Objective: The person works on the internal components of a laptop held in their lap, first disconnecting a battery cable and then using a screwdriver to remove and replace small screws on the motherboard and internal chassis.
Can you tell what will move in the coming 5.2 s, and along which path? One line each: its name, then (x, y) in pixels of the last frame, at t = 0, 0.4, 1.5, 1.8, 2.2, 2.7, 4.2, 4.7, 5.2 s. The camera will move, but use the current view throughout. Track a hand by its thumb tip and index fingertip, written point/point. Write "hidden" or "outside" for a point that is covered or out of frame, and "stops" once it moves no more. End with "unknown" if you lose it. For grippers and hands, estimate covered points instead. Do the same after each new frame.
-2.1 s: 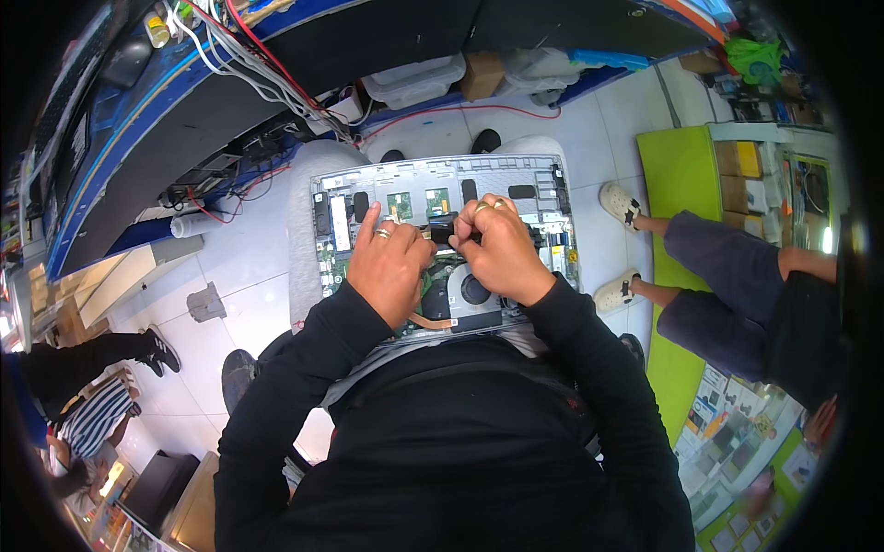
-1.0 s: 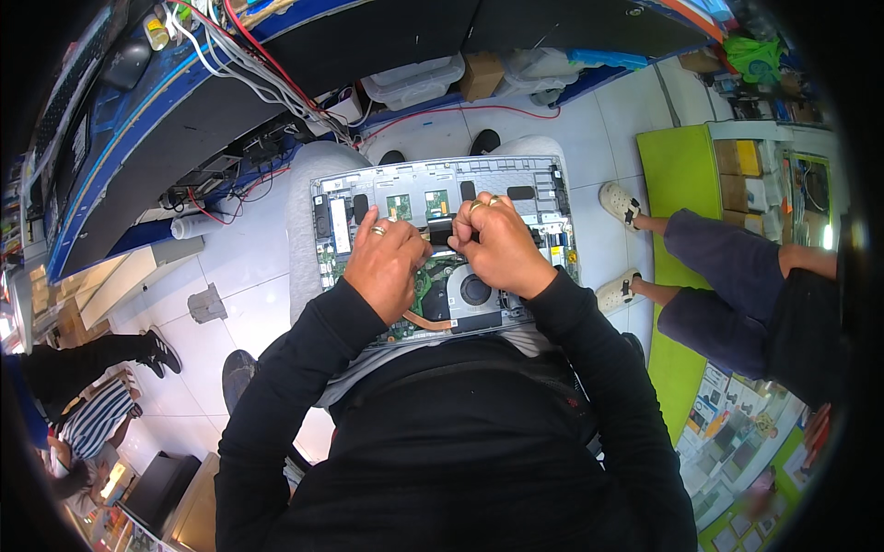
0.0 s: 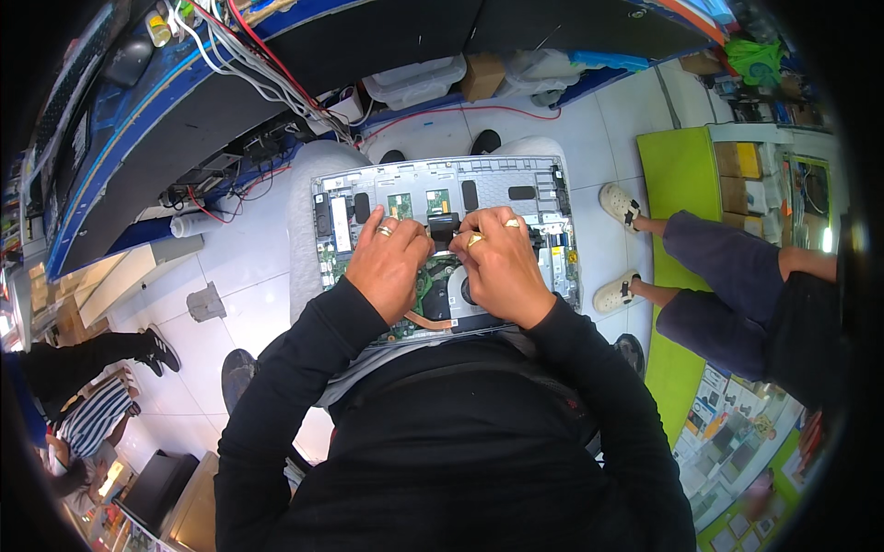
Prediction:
silver laptop with bottom cover removed: (443, 250) (443, 250) (443, 250) (443, 250) (443, 250) (445, 247) (447, 231) (445, 235) (443, 244)
left hand: (406, 263)/(427, 250) (409, 265)/(430, 255) (393, 248)/(396, 236) (420, 265)/(425, 257) (413, 264)/(425, 257) (311, 195)/(303, 182) (201, 144)/(181, 156) (126, 174)/(90, 117) (102, 187)/(87, 147)
right hand: (473, 258)/(458, 250) (471, 258)/(459, 254) (488, 251)/(487, 244) (465, 256)/(464, 252) (465, 259)/(460, 255) (561, 181)/(570, 169) (557, 188)/(575, 172) (555, 191)/(566, 171) (596, 234)/(593, 160)

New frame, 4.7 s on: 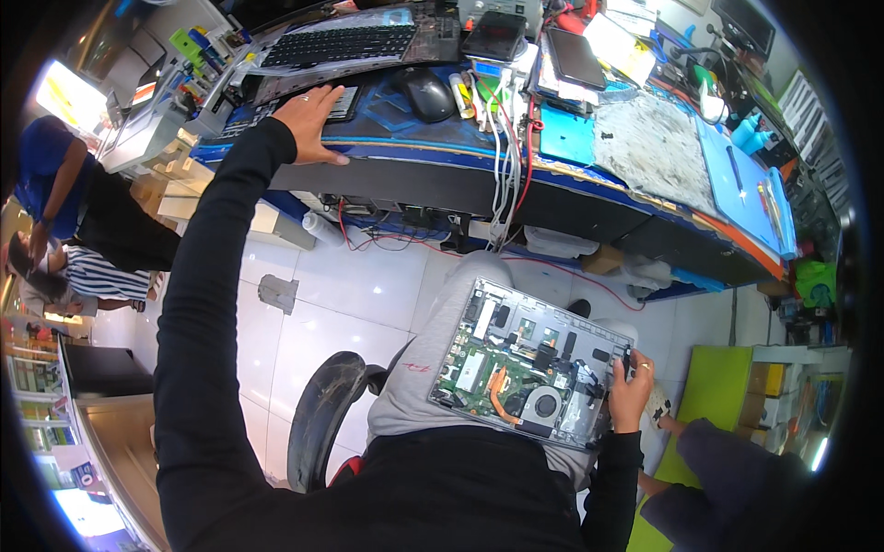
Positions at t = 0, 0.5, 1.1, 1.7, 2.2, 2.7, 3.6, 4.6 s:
flat black laptop battery: (296, 109) (296, 109) (296, 109) (296, 109) (296, 109) (296, 109) (287, 121) (293, 133)
left hand: (338, 159)/(338, 87) (299, 144)/(312, 103) (315, 145)/(318, 103) (321, 171)/(285, 118) (458, 356)/(448, 299) (452, 348)/(439, 302) (305, 106)/(270, 133) (294, 135)/(298, 137)
right hand: (620, 364)/(633, 352) (641, 394)/(657, 348) (635, 378)/(648, 349) (669, 329)/(680, 311) (695, 92)/(716, 86) (706, 92)/(715, 79) (696, 283)/(705, 257) (618, 365)/(623, 347)

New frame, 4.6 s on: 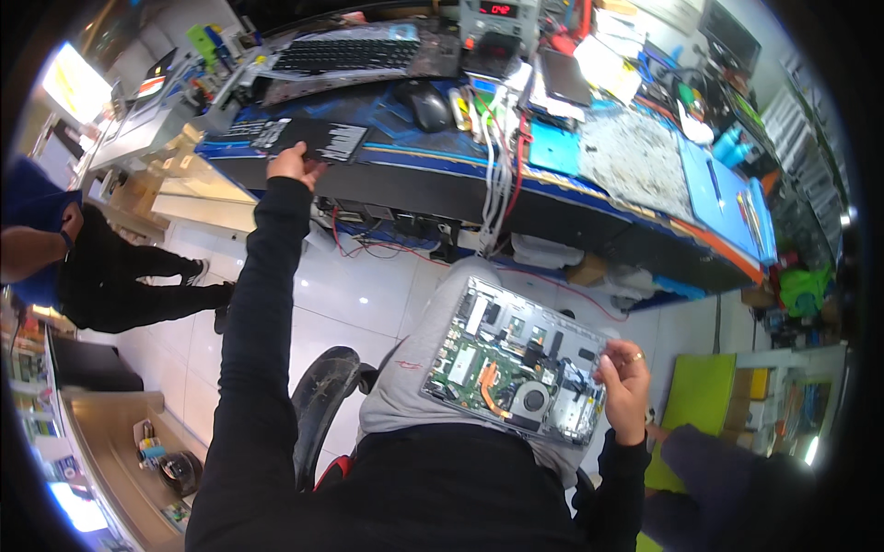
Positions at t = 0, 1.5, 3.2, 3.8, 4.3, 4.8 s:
flat black laptop battery: (301, 138) (532, 331) (542, 334) (543, 335) stops
left hand: (299, 140)/(303, 143) (499, 321)/(511, 291) (498, 314)/(508, 296) (508, 315)/(512, 304) stops
right hand: (602, 361)/(606, 344) (549, 327)/(545, 315) (510, 364)/(509, 358) (508, 363)/(507, 359) (510, 365)/(504, 360) (599, 347)/(615, 334)

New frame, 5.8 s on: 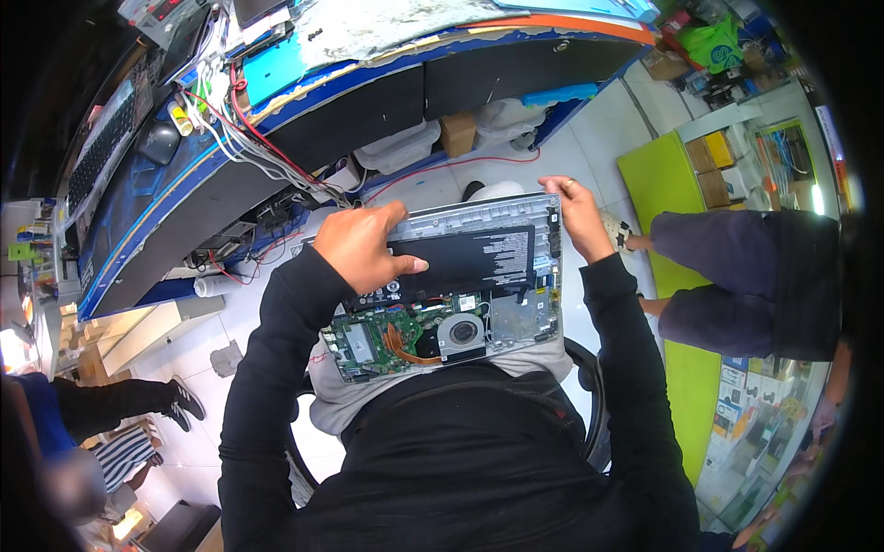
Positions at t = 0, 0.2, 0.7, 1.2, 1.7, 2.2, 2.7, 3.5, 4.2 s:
silver laptop with bottom cover removed: (445, 291) (447, 296) (449, 324) (455, 353) (456, 354) (472, 318) stops
flat black laptop battery: (449, 265) (453, 274) hidden hidden hidden (483, 317) stops
left hand: (420, 270)/(393, 229) (419, 283)/(391, 239) (433, 357)/(414, 336) (428, 449)/(426, 445) (406, 418)/(413, 405) (420, 328)/(401, 288) (423, 332)/(403, 294) (420, 332)/(410, 297) (427, 334)/(406, 299)
right hand: (549, 180)/(537, 181) (550, 177)/(528, 182) (525, 185)/(528, 197) (576, 274)/(557, 268) (562, 342)/(555, 335) (552, 338)/(539, 311) stops

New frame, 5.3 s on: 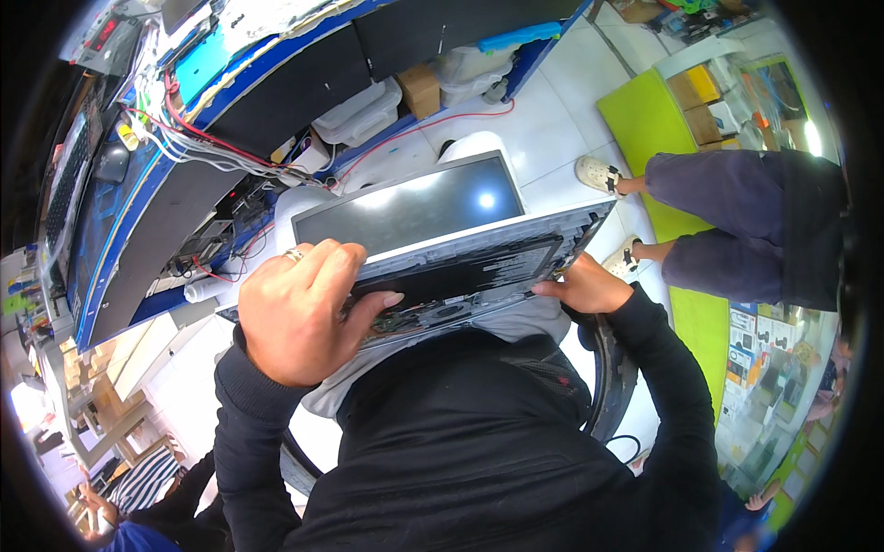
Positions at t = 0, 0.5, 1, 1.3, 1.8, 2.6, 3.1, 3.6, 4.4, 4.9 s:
silver laptop with bottom cover removed: (442, 282) (440, 279) (442, 281) (442, 279) (443, 280) (416, 258) stops
flat black laptop battery: (447, 279) (445, 279) (444, 281) (443, 278) (446, 278) (410, 213) (401, 221) stops
left hand: (386, 302)/(354, 265) (381, 303)/(348, 266) (381, 303)/(349, 266) (384, 303)/(350, 263) (385, 304)/(350, 267) (390, 220)/(372, 188) (359, 269)/(342, 219) (359, 274)/(353, 236) stops
right hand: (537, 296)/(523, 262) (533, 298)/(519, 264) (535, 298)/(519, 260) (534, 297)/(520, 261) (536, 301)/(521, 263) (441, 256)/(428, 243) (397, 264)/(391, 254) (396, 262)/(400, 257) (397, 262)/(403, 258) (391, 262)/(386, 250)

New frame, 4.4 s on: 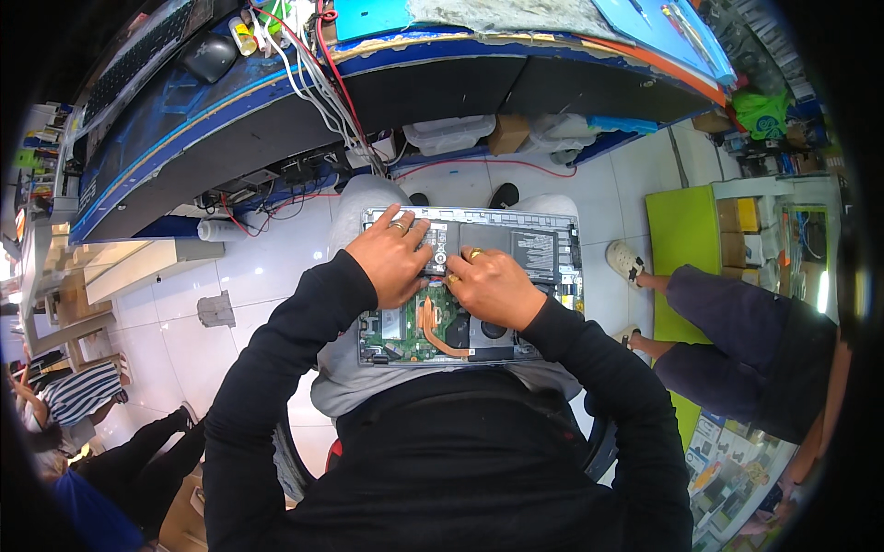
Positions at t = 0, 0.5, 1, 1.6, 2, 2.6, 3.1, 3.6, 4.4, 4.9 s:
flat black laptop battery: (478, 250) (478, 250) (468, 250) (443, 232) (135, 243) (124, 150) stops
purple-handled screwdriver: hidden outside outside outside outside outside outside outside (482, 305) (474, 310)
left hand: (417, 282)/(425, 246) (419, 281)/(422, 246) (431, 271)/(435, 215) (385, 234)/(388, 222) (171, 271)/(171, 248) (125, 150)/(139, 172) (373, 270)/(366, 250) (421, 237)/(410, 210) (432, 289)/(442, 281) (435, 285)/(442, 278)
right hand: (459, 288)/(465, 285) (456, 287)/(456, 273) (483, 276)/(471, 214) (529, 180)/(528, 144) (599, 244)/(601, 222) (584, 278)/(588, 263) (576, 232)/(580, 228) outside (494, 294)/(490, 288) (482, 293)/(483, 290)

